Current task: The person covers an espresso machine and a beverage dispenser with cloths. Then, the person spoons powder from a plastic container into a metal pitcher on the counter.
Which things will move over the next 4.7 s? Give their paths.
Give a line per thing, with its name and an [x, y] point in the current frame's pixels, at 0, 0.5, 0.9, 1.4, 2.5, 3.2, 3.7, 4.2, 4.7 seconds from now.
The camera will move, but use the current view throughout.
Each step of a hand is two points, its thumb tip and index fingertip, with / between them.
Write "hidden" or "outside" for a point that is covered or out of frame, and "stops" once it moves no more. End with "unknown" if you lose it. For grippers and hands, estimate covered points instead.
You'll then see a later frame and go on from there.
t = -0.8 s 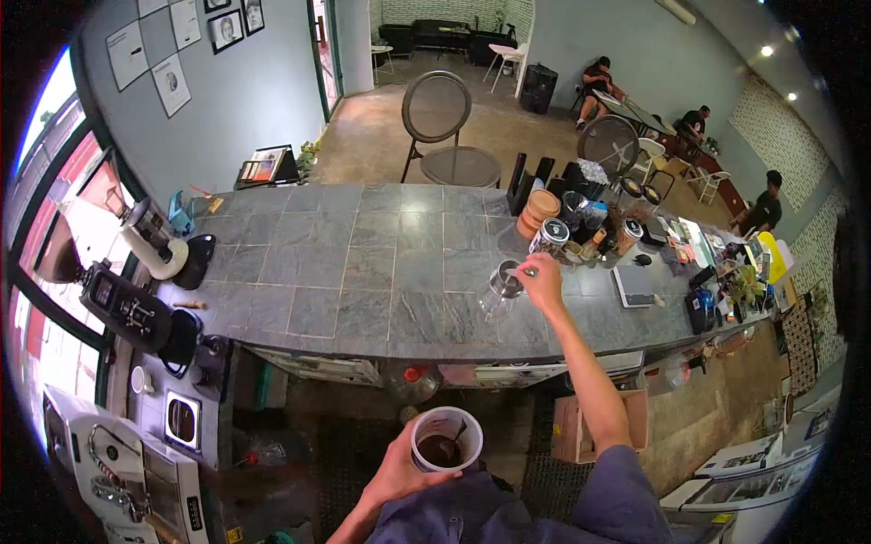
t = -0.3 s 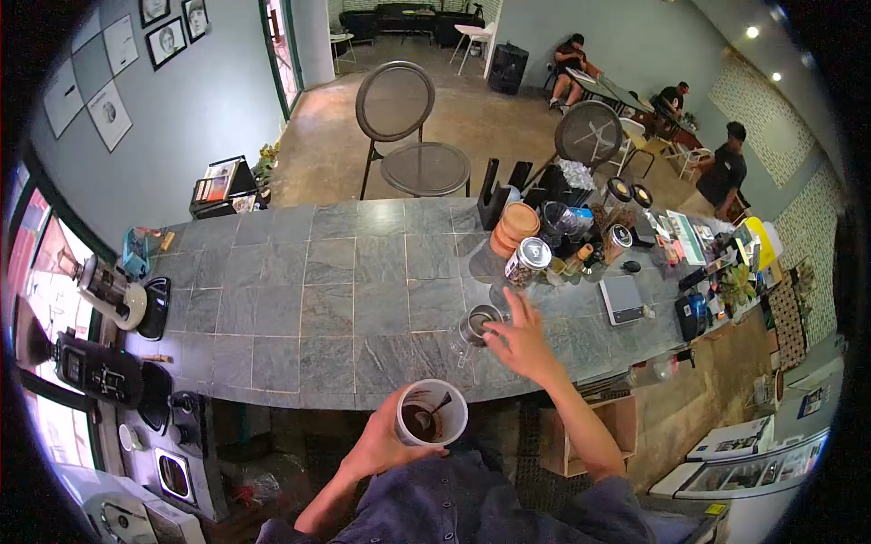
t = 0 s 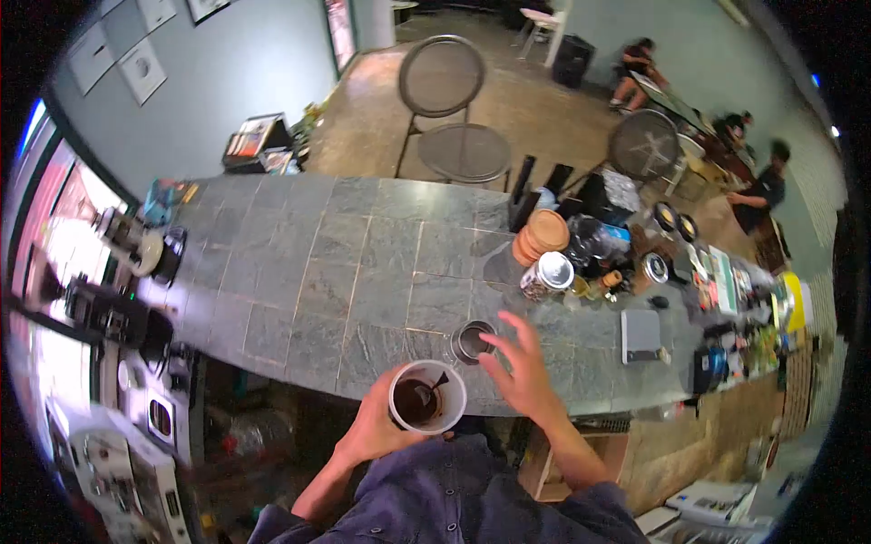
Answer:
translucent plastic container: [427, 397] [447, 371] [414, 351] [390, 337] [400, 347] [405, 337] [425, 335] stops
metal spoon: [437, 385] [455, 353] [427, 347] [406, 331] hidden [435, 332] [461, 337] [505, 335] [503, 352]
left hand: [440, 433]/[421, 367] [452, 378]/[426, 343] [419, 365]/[405, 322] [390, 353]/[378, 307] [393, 365]/[398, 321] [411, 355]/[392, 309] [425, 357]/[414, 306] [424, 354]/[418, 301] [419, 355]/[408, 304]
right hand: [479, 365]/[489, 343] [473, 364]/[472, 347] [437, 352]/[436, 340] [416, 346]/[417, 331] [393, 360]/[392, 349] [454, 334]/[451, 326] [496, 339]/[494, 331] [543, 342]/[541, 335] [516, 364]/[515, 353]

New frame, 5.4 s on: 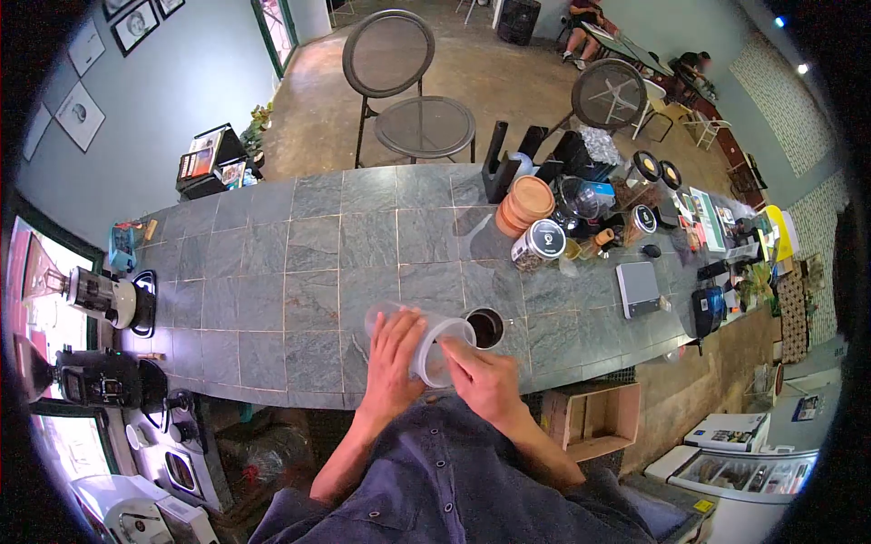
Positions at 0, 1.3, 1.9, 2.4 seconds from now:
translucent plastic container: [433, 348] [425, 332] [429, 336] [404, 346]
left hand: [432, 368]/[422, 320] [427, 355]/[403, 309] [428, 360]/[406, 311] [425, 366]/[388, 323]
right hand: [453, 357]/[445, 345] [560, 336]/[556, 330] [546, 360]/[542, 345] [501, 342]/[505, 320]

